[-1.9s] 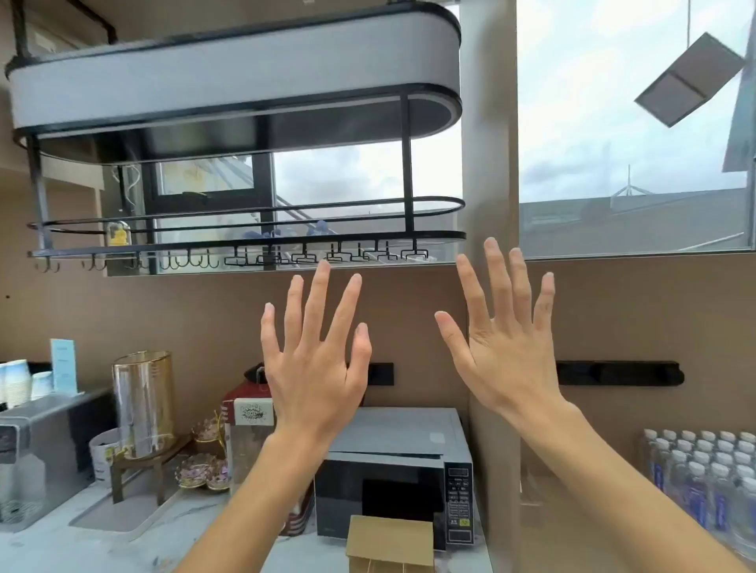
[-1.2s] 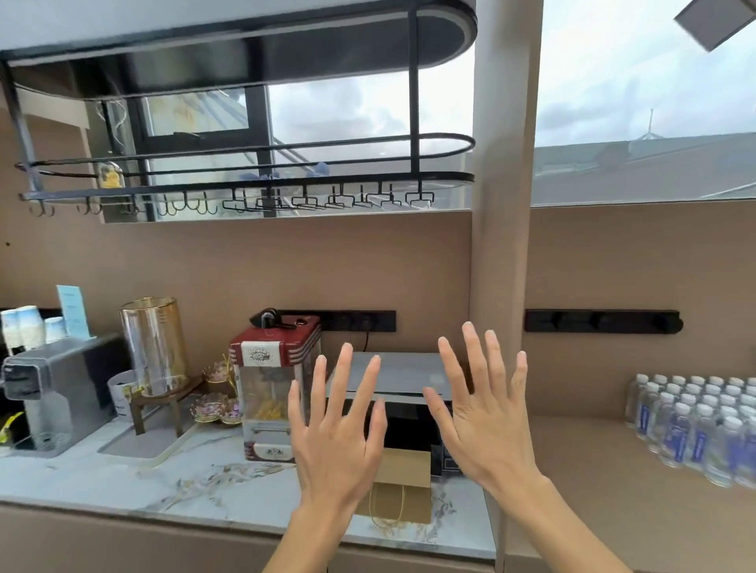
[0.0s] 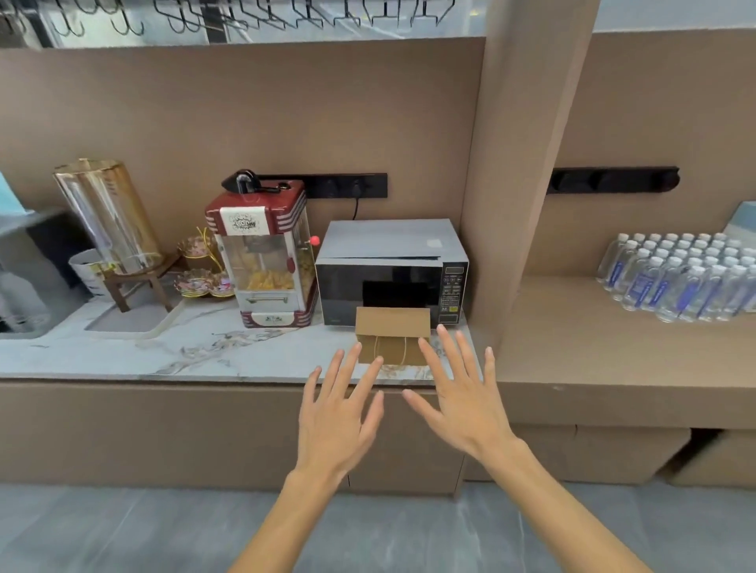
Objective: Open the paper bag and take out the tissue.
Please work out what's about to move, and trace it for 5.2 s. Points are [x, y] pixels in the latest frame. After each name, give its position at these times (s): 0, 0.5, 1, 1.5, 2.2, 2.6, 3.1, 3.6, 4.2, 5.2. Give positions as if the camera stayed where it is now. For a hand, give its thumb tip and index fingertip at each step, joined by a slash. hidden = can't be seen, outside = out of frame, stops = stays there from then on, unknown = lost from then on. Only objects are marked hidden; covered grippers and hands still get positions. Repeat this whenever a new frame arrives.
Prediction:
brown paper bag: [392, 336] [392, 336] [392, 336] [392, 336] [392, 336] [394, 328] [394, 319] [392, 299] [396, 311] [403, 314]
left hand: [377, 394]/[376, 358] [384, 345]/[384, 319] [390, 330]/[382, 312] [383, 335]/[374, 309] [360, 335]/[376, 308] [368, 325]/[380, 303] [372, 290]/[368, 291] [368, 285]/[372, 296] [373, 276]/[376, 285] [361, 310]/[360, 301]
right hand: [406, 389]/[422, 338] [412, 345]/[426, 311] [423, 331]/[430, 300] [413, 338]/[418, 300] [414, 339]/[417, 306] [416, 330]/[416, 305] [417, 303]/[417, 308] [413, 268]/[407, 263] [389, 299]/[382, 305] [403, 330]/[379, 307]

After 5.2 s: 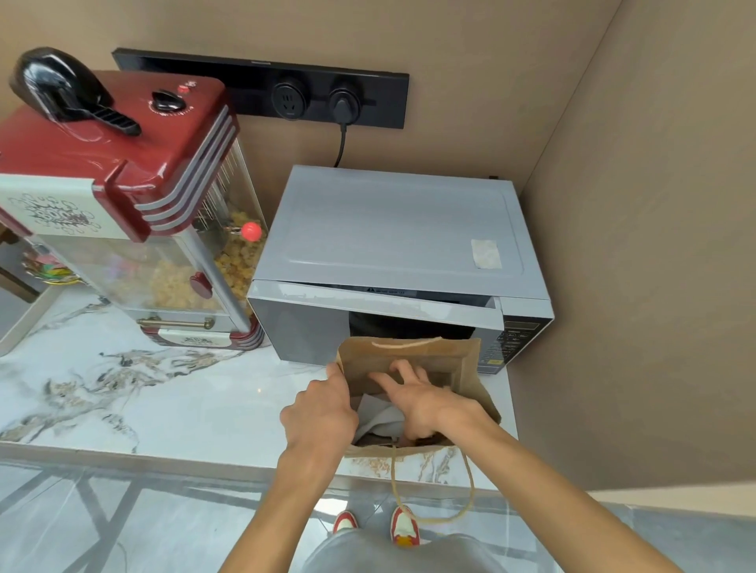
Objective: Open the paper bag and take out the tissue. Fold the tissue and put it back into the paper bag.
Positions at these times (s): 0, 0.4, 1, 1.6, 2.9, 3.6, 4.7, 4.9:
brown paper bag: [413, 396] [417, 407] [422, 406] [421, 402] [418, 424] [423, 395] stops
white tissue: [378, 418] [378, 418] [378, 418] [373, 419] [449, 395] [549, 286] [514, 296] [543, 244]
left hand: [334, 409]/[335, 378] [313, 411]/[324, 369] [350, 372]/[341, 361] [357, 363]/[342, 355] [360, 334]/[354, 329] [507, 364]/[441, 210] [402, 265]/[433, 257] [404, 270]/[415, 267]
right hand: [411, 438]/[371, 374] [437, 463]/[408, 375] [415, 431]/[385, 394] [396, 420]/[397, 411] [444, 355]/[466, 376] [492, 223]/[508, 256] [486, 288]/[464, 290] [509, 258]/[490, 265]

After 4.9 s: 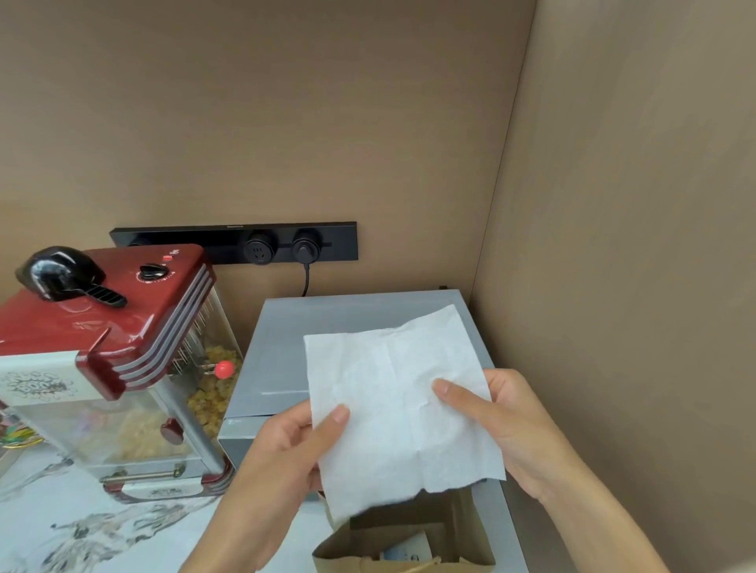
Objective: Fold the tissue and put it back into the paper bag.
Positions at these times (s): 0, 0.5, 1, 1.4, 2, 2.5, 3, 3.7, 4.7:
white tissue: [399, 411] [389, 403] [387, 409] [381, 430] [357, 397] [409, 418] [405, 441] [417, 476] [414, 445]
left hand: [346, 409]/[361, 399] [317, 396]/[339, 383] [312, 386]/[327, 370] [301, 384]/[311, 396] [366, 290]/[391, 290] [387, 389]/[404, 381] [360, 399]/[388, 397] [344, 418]/[380, 463] [401, 376]/[404, 386]
right hand: [436, 382]/[427, 387] [447, 385]/[428, 372] [452, 386]/[435, 371] [482, 401]/[479, 402] [379, 398]/[358, 403] [442, 347]/[404, 385] [429, 396]/[408, 404] [460, 418]/[444, 453] [430, 379]/[419, 394]

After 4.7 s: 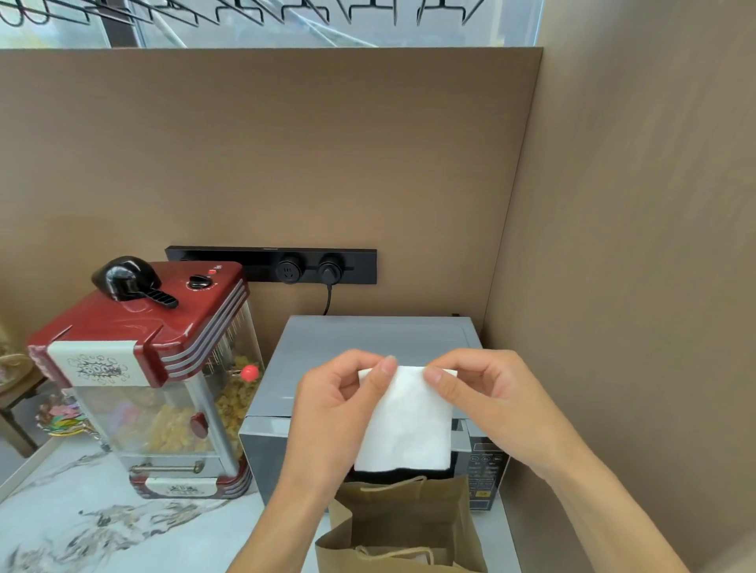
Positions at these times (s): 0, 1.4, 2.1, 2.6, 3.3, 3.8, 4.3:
white tissue: [408, 419] [404, 353] [385, 344] [390, 377] [395, 441] [482, 496] [448, 533]
left hand: [399, 359]/[403, 372] [393, 308]/[402, 314] [351, 301]/[373, 330] [362, 327]/[381, 346] [366, 396]/[381, 407] [357, 505]/[345, 487] [349, 553]/[337, 477]
right hand: [425, 368]/[416, 382] [405, 321]/[396, 328] [410, 287]/[401, 324] [372, 337]/[364, 347] [391, 405]/[376, 417] [465, 462]/[459, 469] [432, 502]/[437, 499]

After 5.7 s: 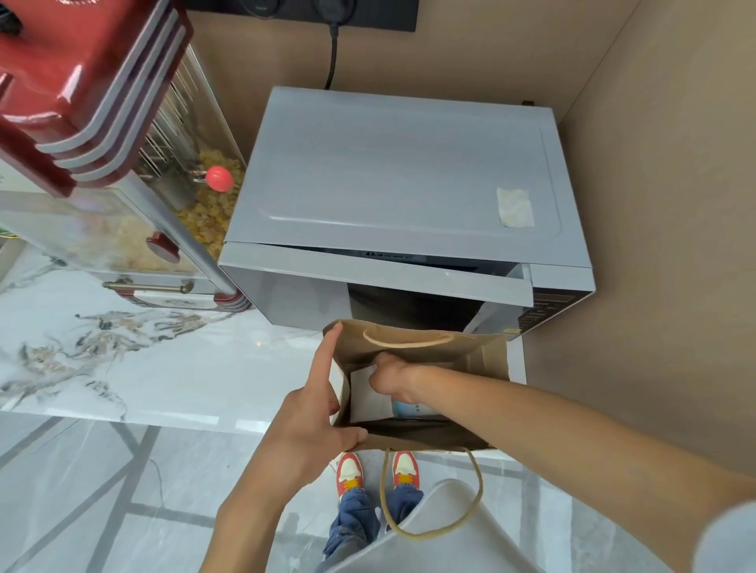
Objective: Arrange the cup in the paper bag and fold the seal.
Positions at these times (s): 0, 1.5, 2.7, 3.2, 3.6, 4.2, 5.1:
brown paper bag: [419, 390] [417, 402] [427, 411] [418, 407] [420, 406] [432, 404] [422, 403]
blue and white paper cup: [413, 409] hidden [420, 412] [420, 411] [417, 411] [429, 408] [419, 397]
left hand: [366, 428]/[339, 319] [370, 432]/[343, 331] [382, 457]/[355, 331] [376, 455]/[354, 333] [379, 452]/[354, 335] [385, 450]/[348, 337] [386, 450]/[347, 340]
right hand: [374, 383]/[370, 368] [360, 384]/[358, 376] [467, 414]/[440, 384] [461, 386]/[427, 368] [446, 403]/[437, 386] [447, 385]/[444, 383] [439, 390]/[435, 379]

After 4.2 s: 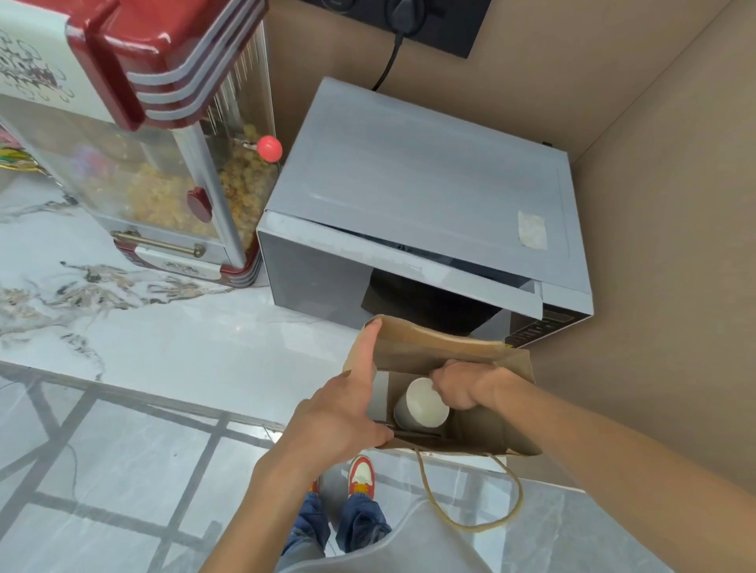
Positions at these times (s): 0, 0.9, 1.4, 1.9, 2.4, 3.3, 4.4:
brown paper bag: [449, 391] [437, 390] [441, 390] [446, 391] [455, 397] [432, 408] [434, 428]
blue and white paper cup: [423, 405] [412, 394] [412, 392] [414, 389] [414, 389] [414, 389] hidden
left hand: [391, 433]/[379, 317] [391, 433]/[378, 321] [393, 430]/[379, 321] [394, 409]/[394, 319] [350, 320]/[359, 308] [367, 357]/[375, 361] [381, 406]/[388, 390]
right hand: [442, 386]/[436, 385] [432, 390]/[427, 380] [427, 389]/[427, 382] [468, 385]/[461, 393] [587, 355]/[555, 369] [507, 378]/[493, 384] [488, 434]/[489, 405]

